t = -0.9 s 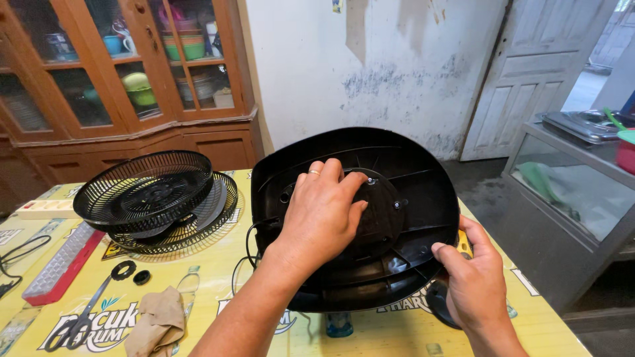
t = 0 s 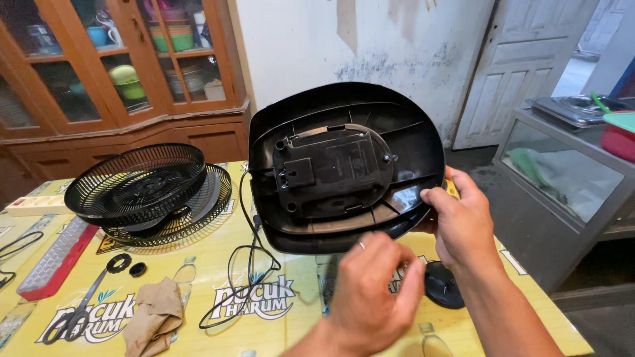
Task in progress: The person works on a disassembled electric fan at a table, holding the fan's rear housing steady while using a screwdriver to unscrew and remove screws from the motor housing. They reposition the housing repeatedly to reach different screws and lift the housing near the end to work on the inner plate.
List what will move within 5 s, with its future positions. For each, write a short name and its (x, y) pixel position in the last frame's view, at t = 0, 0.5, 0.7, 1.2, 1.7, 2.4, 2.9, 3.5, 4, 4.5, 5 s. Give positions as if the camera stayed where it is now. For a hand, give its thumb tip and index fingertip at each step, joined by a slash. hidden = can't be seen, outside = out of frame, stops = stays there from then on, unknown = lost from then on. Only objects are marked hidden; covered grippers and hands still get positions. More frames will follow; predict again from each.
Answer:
black plastic fan housing with power cord: (344, 167) (338, 151) (340, 143) (352, 149) (352, 150) (351, 154) (366, 158) (354, 153) (352, 153) (344, 154) (345, 157)
yellow and black screwdriver: (451, 188) (457, 185) (576, 167) (471, 155) (466, 150) (420, 135) (422, 143) (435, 147) (432, 151) (414, 150) (407, 153)
left hand: (417, 265)/(406, 259) (375, 200)/(371, 191) (382, 201)/(368, 186) (402, 205)/(389, 189) (401, 207)/(390, 193) (403, 213)/(390, 195) (413, 227)/(399, 204) (399, 219)/(394, 211) (399, 217)/(394, 215) (399, 217)/(393, 221) (405, 221)/(394, 220)
right hand: (426, 191)/(429, 169) (434, 191)/(448, 163) (545, 181)/(574, 152) (480, 137)/(477, 147) (472, 131)/(471, 143) (433, 136)/(418, 81) (417, 132)/(418, 102) (443, 153)/(435, 111) (450, 166)/(429, 116) (412, 160)/(401, 123) (420, 162)/(393, 127)

